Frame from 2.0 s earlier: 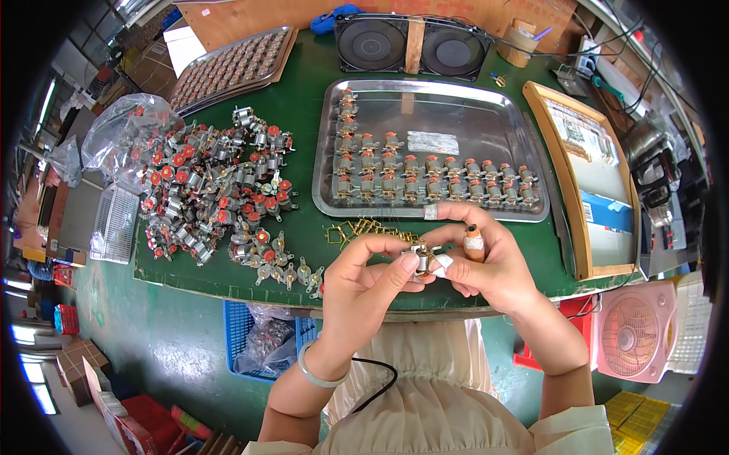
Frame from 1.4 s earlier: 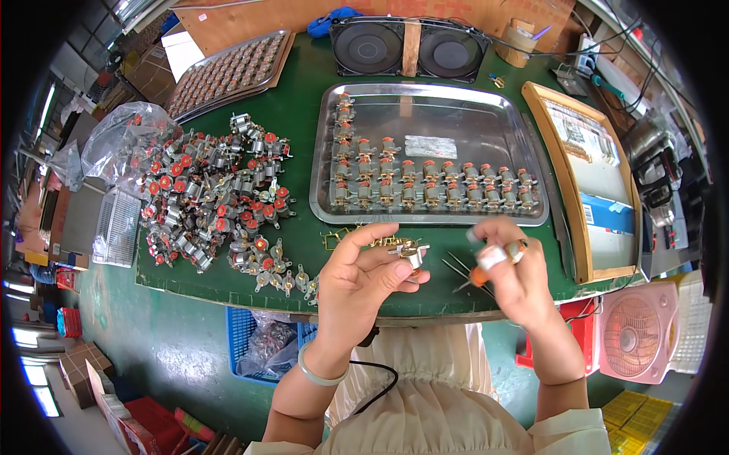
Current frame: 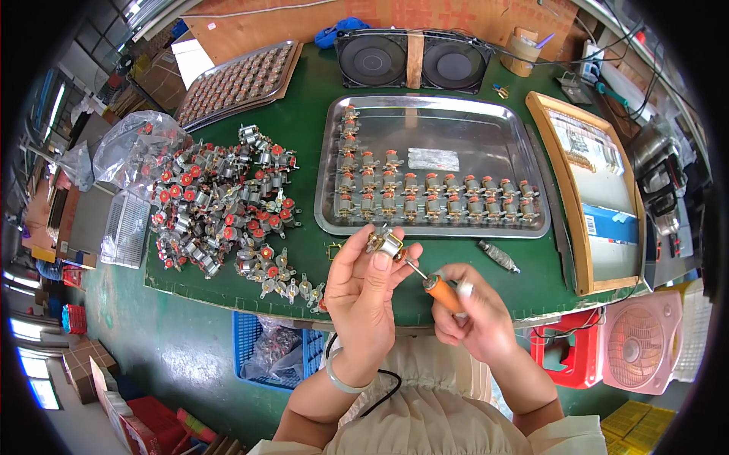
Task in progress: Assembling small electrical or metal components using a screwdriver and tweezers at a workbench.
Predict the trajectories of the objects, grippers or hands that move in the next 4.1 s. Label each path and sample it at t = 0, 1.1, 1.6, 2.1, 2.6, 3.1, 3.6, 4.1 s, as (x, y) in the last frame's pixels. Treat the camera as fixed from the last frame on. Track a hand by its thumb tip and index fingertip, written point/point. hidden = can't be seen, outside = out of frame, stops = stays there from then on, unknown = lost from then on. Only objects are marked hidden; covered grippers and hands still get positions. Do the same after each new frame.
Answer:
orange-handled screwdriver: (440, 290) (457, 291) (486, 251) (473, 250) (476, 251) (477, 248) (492, 261) (503, 276)
metal cylindrical component with red cap: (387, 245) (400, 252) (446, 284) (443, 287) (445, 286) (447, 285) (448, 286) (441, 279)
left hand: (385, 258)/(371, 224) (390, 265)/(379, 231) (442, 298)/(444, 272) (436, 298)/(441, 277) (441, 298)/(444, 277) (441, 298)/(445, 275) (442, 298)/(446, 274) (423, 269)/(442, 255)
right hand: (467, 272)/(431, 293) (470, 274)/(458, 277) (485, 259)/(497, 207) (485, 256)/(480, 207) (481, 242)/(485, 204) (486, 244)/(486, 199) (488, 239)/(507, 233) (473, 271)/(464, 261)

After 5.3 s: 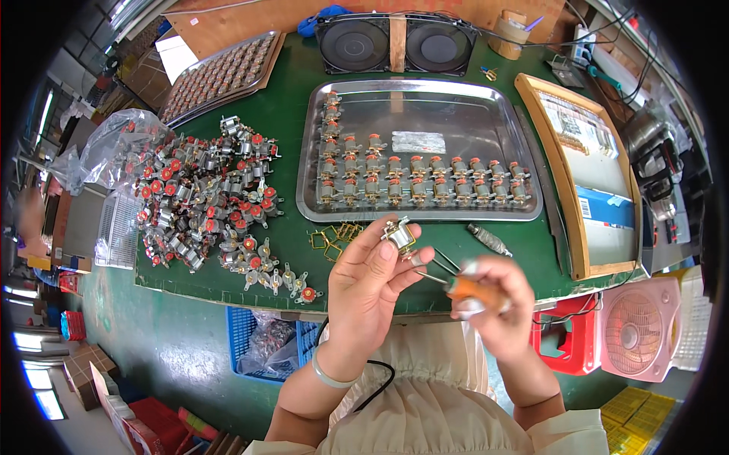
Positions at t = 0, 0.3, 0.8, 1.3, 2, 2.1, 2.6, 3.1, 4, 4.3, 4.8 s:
orange-handled screwdriver: (467, 290) (450, 288) (456, 279) (468, 275) (458, 285) (465, 280) (477, 274) (470, 285) (498, 293) (492, 296) (508, 263)
metal tweezers: (449, 264) (449, 264) (449, 264) (449, 264) hidden hidden hidden hidden (463, 262) (457, 263) (476, 294)
metal cylindrical component with red cap: (399, 237) (395, 232) (402, 227) (423, 242) (426, 239) (428, 237) (431, 243) (431, 245) (424, 242) (424, 239) (434, 248)
left hand: (385, 243)/(392, 214) (382, 238)/(386, 212) (390, 237)/(389, 210) (403, 245)/(410, 222) (410, 246)/(407, 233) (411, 246)/(408, 233) (416, 254)/(412, 238) (407, 253)/(404, 240) (408, 249)/(406, 239) (411, 255)/(407, 241) (427, 276)/(415, 251)
right hand: (468, 296)/(470, 270) (447, 292)/(456, 273) (451, 287)/(460, 262) (433, 279)/(458, 244) (431, 264)/(447, 244) (433, 264)/(447, 244) (445, 269)/(434, 249) (431, 267)/(448, 247) (468, 275)/(474, 255) (466, 276)/(467, 259) (480, 292)/(463, 290)

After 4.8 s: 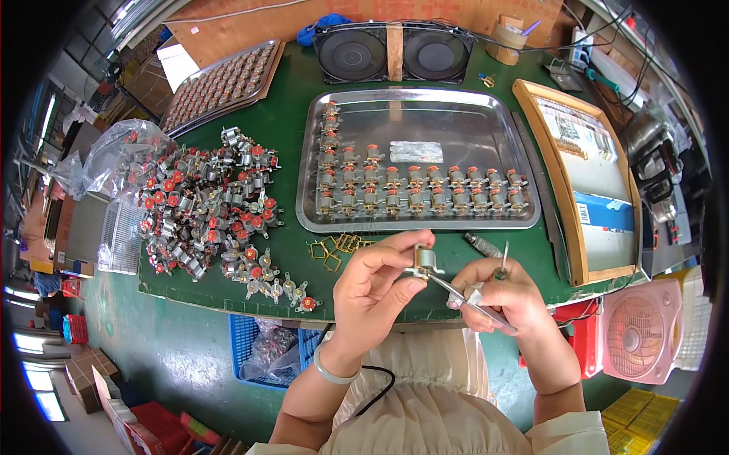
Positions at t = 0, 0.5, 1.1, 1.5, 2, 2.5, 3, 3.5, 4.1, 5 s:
orange-handled screwdriver: (501, 272) (466, 287) (413, 240) (382, 213) (327, 313) (354, 296) (367, 321) (430, 255) (431, 269) (448, 251)
metal tweezers: (469, 303) (467, 291) (465, 278) stops
metal cylindrical component with red cap: (424, 260) (414, 257) (406, 155) (389, 154) stops
metal cylindrical component with red cap: (308, 303) (308, 303) (308, 303) (308, 303) (308, 301) (303, 305) (327, 289) (330, 273) (344, 275) (393, 271)
small brass rectangular frame: hidden hidden hidden hidden hidden hidden hidden (382, 255) (400, 255) (398, 262)
left hand: (421, 285)/(409, 261) (411, 279)/(400, 249) (344, 305)/(339, 276) (291, 303)/(291, 291) (300, 297)/(303, 283) (327, 306)/(308, 275) (342, 296)/(331, 269) (342, 283)/(320, 258) (338, 278)/(337, 262) (384, 269)/(383, 256)
right hand: (474, 300)/(457, 299) (441, 278)/(441, 257) (418, 158)/(405, 147) (364, 223)/(360, 203) (322, 311)/(332, 300) (317, 306)/(317, 298) (360, 299)/(340, 280) (391, 267)/(386, 237) (417, 265)/(406, 218) (408, 267)/(409, 206)

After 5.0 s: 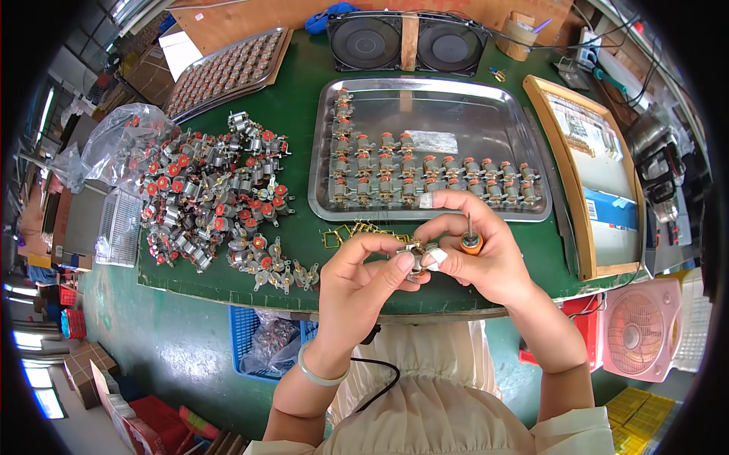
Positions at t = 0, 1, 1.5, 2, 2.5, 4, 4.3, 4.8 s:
orange-handled screwdriver: (472, 241) (477, 249) (447, 277) (451, 275) (452, 275) (476, 235) (459, 232) (460, 233)
metal cylindrical component with red cap: (417, 260) (418, 249) (393, 228) (402, 231) (393, 232) (428, 269) stops
small brass rectangular frame: (420, 251) (418, 245) (399, 236) (406, 237) (397, 237) (426, 271) stops
left hand: (406, 259)/(404, 245) (412, 260)/(403, 238) (381, 238)/(378, 205) (395, 240)/(383, 205) (384, 248)/(368, 211) (423, 283)/(425, 258) stops
right hand: (432, 256)/(431, 195) (448, 263)/(455, 211) (446, 296)/(445, 258) (464, 292)/(441, 271) (469, 279)/(450, 267) (477, 245)/(491, 188) (466, 240)/(468, 189) (467, 231)/(468, 190)

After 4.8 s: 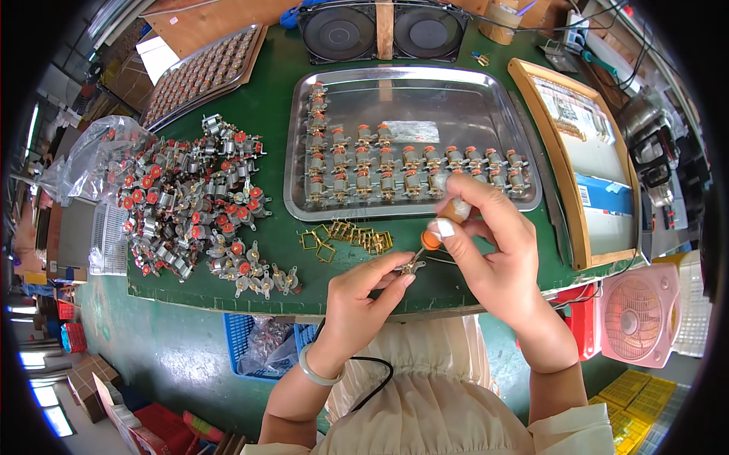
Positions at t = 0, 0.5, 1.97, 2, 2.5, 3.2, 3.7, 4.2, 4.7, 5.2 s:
orange-handled screwdriver: (441, 229) (446, 227) (428, 216) (429, 216) (483, 218) (497, 260) (507, 255) (450, 282) (439, 274) (463, 264)
metal cylindrical component with red cap: (410, 266) (414, 266) (411, 262) (410, 262) (405, 259) (428, 271) (415, 256) (388, 228) (395, 234) (404, 244)
small brass rectangular frame: (409, 267) (413, 267) (410, 263) (409, 263) (404, 258) (427, 275) (414, 261) (393, 234) (398, 237) (405, 248)
left hand: (409, 280)/(407, 255) (412, 278)/(408, 254) (409, 273)/(407, 250) (408, 275)/(406, 251) (405, 272)/(406, 245) (404, 263)/(426, 242) (406, 267)/(407, 227) (374, 241)/(377, 210) (383, 245)/(373, 210) (377, 247)/(385, 218)
right hand: (448, 226)/(447, 183) (439, 223)/(441, 174) (434, 214)/(427, 169) (435, 214)/(429, 171) (459, 236)/(479, 217) (454, 258)/(449, 242) (515, 237)/(492, 226) (448, 289)/(455, 271) (458, 265)/(428, 276) (424, 276)/(436, 244)

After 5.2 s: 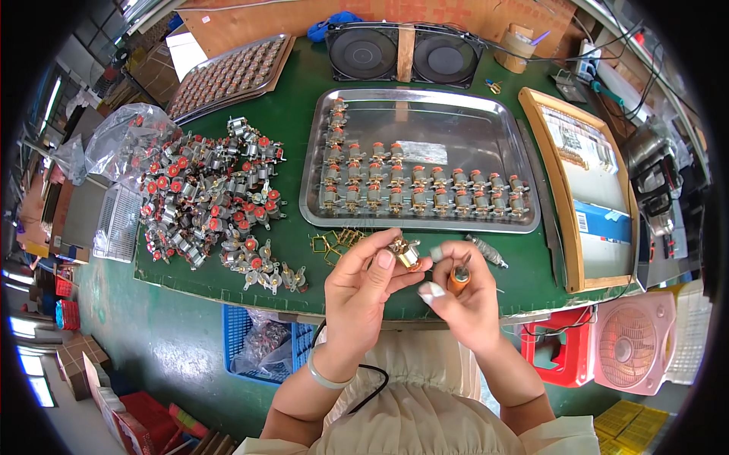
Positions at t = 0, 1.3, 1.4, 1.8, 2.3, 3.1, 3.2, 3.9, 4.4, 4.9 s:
orange-handled screwdriver: (459, 276) (468, 281) (469, 279) (476, 305) (479, 300) (481, 283) (481, 281) (468, 281) (458, 212) (446, 161)
metal tweezers: (460, 277) (460, 277) (450, 272) (444, 275) (437, 283) (436, 290) (438, 292) (443, 268) (462, 275) (462, 275)
metal cylindrical component with red cap: (406, 254) (400, 255) (397, 251) (407, 251) (403, 251) (410, 260) (411, 264) (414, 257) (424, 151) (421, 156)
left hand: (381, 254)/(391, 229) (388, 261)/(391, 246) (383, 258)/(385, 246) (398, 265)/(396, 253) (403, 275)/(391, 257) (403, 280)/(393, 257) (406, 283)/(394, 259) (409, 275)/(399, 250) (358, 270)/(332, 229) (269, 286)/(265, 277)
right hand: (422, 285)/(435, 256) (445, 277)/(453, 254) (466, 280)/(470, 260) (454, 288)/(457, 268) (451, 305)/(448, 280) (448, 298)/(434, 286) (453, 299)/(436, 289) (452, 283)/(451, 262) (449, 160)/(440, 149) (446, 164)/(437, 156)

